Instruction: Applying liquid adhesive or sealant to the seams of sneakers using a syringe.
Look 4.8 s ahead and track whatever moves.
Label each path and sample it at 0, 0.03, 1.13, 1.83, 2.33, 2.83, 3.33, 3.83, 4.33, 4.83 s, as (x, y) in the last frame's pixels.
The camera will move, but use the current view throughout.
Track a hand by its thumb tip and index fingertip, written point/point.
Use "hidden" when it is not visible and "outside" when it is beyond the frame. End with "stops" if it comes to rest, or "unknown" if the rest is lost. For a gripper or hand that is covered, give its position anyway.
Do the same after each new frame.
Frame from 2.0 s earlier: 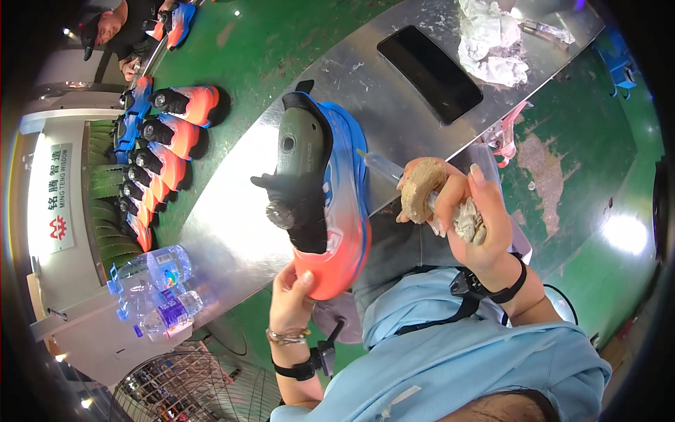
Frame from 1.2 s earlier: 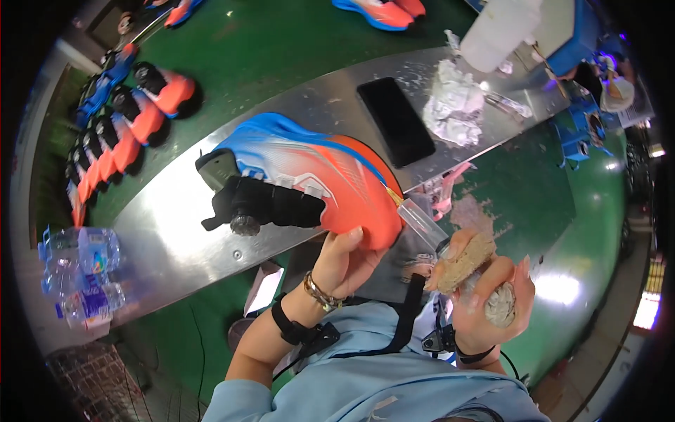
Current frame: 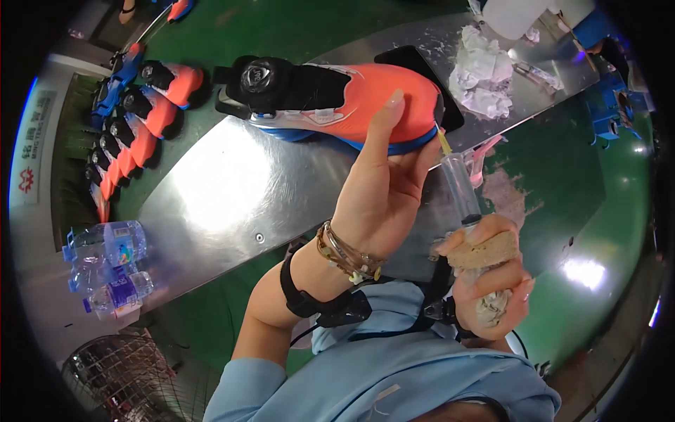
coral and blue sneaker: (332, 103) (331, 102) (188, 77) stops
syringe with tan pad and rag: (471, 227) (470, 226) (523, 125) (292, 150) (292, 158) (293, 155) (297, 157) (291, 161) (297, 163) (280, 166)
left hand: (395, 100)/(414, 107) (393, 100)/(412, 106) (220, 254)/(197, 232) (211, 240)/(188, 222) (211, 250)/(191, 232) (201, 256)/(193, 241) (199, 262)/(198, 250) (196, 264)/(197, 252) (197, 266)/(200, 256) (191, 269)/(192, 259)
right hand: (540, 289)/(467, 291) (539, 288)/(466, 289) (540, 141)/(522, 142) (313, 171)/(313, 176) (297, 177)/(295, 177) (301, 176)/(300, 181) (309, 175)/(308, 185) (299, 173)/(300, 189) (305, 172)/(301, 187) (291, 176)/(288, 193)

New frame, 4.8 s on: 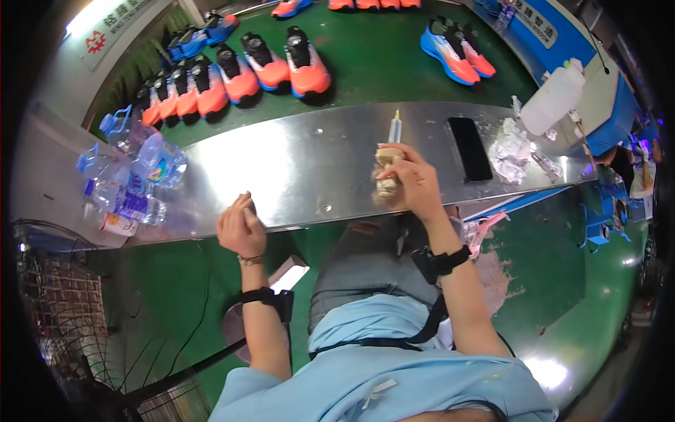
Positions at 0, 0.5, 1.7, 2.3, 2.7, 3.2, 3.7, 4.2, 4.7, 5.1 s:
syringe with tan pad and rag: (391, 155) (388, 166) (405, 102) (409, 103) (412, 102) (405, 113) (402, 101) (413, 45) (413, 36) (403, 44)
left hand: (245, 210)/(250, 202) (249, 210)/(256, 207) (240, 222)/(240, 206) (239, 222)/(238, 206) (343, 238)/(349, 240) (425, 225)/(442, 230) (416, 203)/(435, 205) (439, 162)/(462, 168) (445, 150)/(472, 165) (466, 167)/(471, 153)
right hand: (397, 164)/(385, 177) (401, 165)/(390, 187) (426, 92)/(399, 91) (438, 98)/(408, 89) (434, 93)/(407, 87) (421, 102)/(402, 97) (415, 91)/(388, 86) (392, 68)/(384, 58) (390, 53)/(386, 48) (402, 29)/(387, 36)

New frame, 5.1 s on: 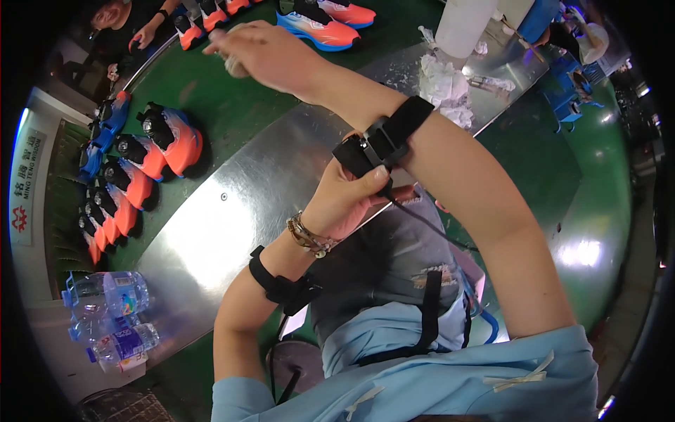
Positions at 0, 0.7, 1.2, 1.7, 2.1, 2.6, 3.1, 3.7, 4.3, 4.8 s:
coral and blue sneaker: (317, 27) (317, 27) (317, 27) (317, 27) (317, 27) (317, 27) (317, 27) (317, 27) (317, 27) (267, 56)
syringe with tan pad and rag: (232, 57) (262, 44) (250, 70) (412, 32) (480, 100) (480, 105) (480, 115) (486, 131) (490, 136) (495, 130)
left hand: (382, 166)/(385, 134) (380, 157)/(388, 144) (377, 166)/(388, 159) (371, 168)/(375, 150) (367, 159)/(376, 144) (362, 156)/(372, 140) (358, 154)/(368, 140) (337, 135)/(342, 122) (326, 36)/(337, 62) (245, 87)/(256, 92)
right hand: (215, 45)/(214, 60) (275, 11)/(249, 26) (262, 38)/(237, 57) (453, 24)/(415, 20) (501, 100)/(479, 87) (498, 108)/(480, 94) (492, 125)/(482, 108) (493, 144)/(484, 124) (508, 153)/(490, 133) (526, 154)/(496, 132)

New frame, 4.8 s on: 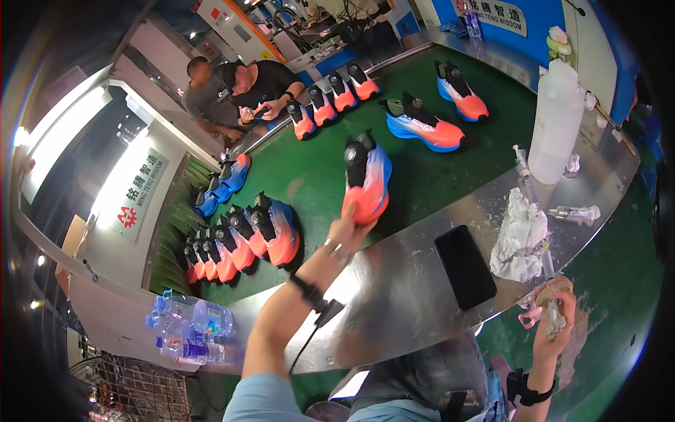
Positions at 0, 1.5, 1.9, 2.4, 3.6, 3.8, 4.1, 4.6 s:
coral and blue sneaker: (367, 181) (342, 360) (340, 332) (333, 309) (352, 329) (362, 340) (363, 341) (388, 331)
syringe with tan pad and rag: (552, 292) (453, 375) (437, 364) (424, 364) (417, 352) (416, 361) (424, 377) (465, 403)
left hand: (350, 201)/(361, 204) (367, 345)/(360, 297) (329, 316)/(324, 268) (276, 256)/(289, 228) (309, 369)/(316, 363) (345, 392)/(353, 375) (361, 393)/(377, 369) (412, 350)/(441, 319)
right hand: (570, 323)/(554, 292) (546, 394)/(487, 406) (518, 372)/(441, 402) (480, 364)/(431, 395) (459, 350)/(419, 370) (460, 357)/(422, 379) (473, 377)/(434, 401) outside

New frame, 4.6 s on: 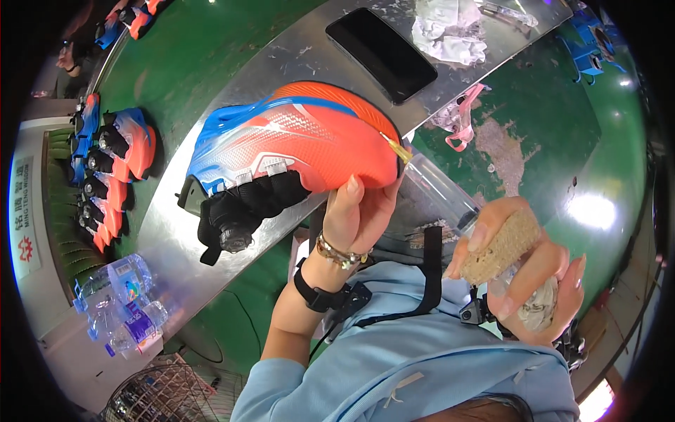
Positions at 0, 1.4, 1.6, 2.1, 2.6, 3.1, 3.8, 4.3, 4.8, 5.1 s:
coral and blue sneaker: (290, 158) (177, 75) (145, 91) (139, 97) stops
syringe with tan pad and rag: (487, 241) (550, 157) (557, 136) (502, 65) (499, 66) (505, 72) (511, 85) (513, 86) (510, 37) (541, 42)
left hand: (345, 181)/(368, 128) (210, 83)/(228, 83) (158, 112)/(168, 110) (241, 208)/(219, 186) (242, 206)/(218, 181) (246, 206)/(221, 181) (241, 66)/(232, 54) (245, 16)/(260, 20) (88, 359)/(81, 346) unknown
right hand: (601, 258)/(499, 311) (575, 216)/(536, 214) (583, 178)/(551, 175) (500, 79)/(501, 72) (512, 83)/(497, 79) (524, 93)/(510, 87) (527, 109)/(513, 99) (532, 109)/(510, 105) (508, 39)/(476, 30) (490, 11)/(463, 2)

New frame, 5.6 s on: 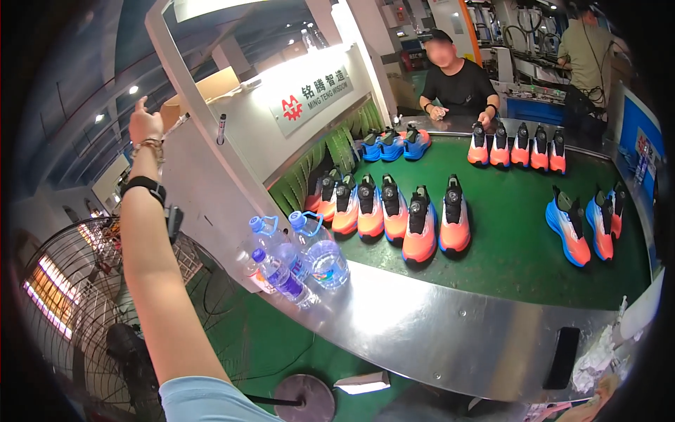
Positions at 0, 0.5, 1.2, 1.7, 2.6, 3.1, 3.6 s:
left hand: (155, 111)/(144, 96) (160, 105)/(153, 91) (172, 104)/(161, 89) (184, 107)/(184, 97) (171, 102)/(156, 98) (170, 102)/(155, 97) (173, 103)/(155, 104)
right hand: (607, 355)/(607, 345) (593, 360)/(595, 352) unknown

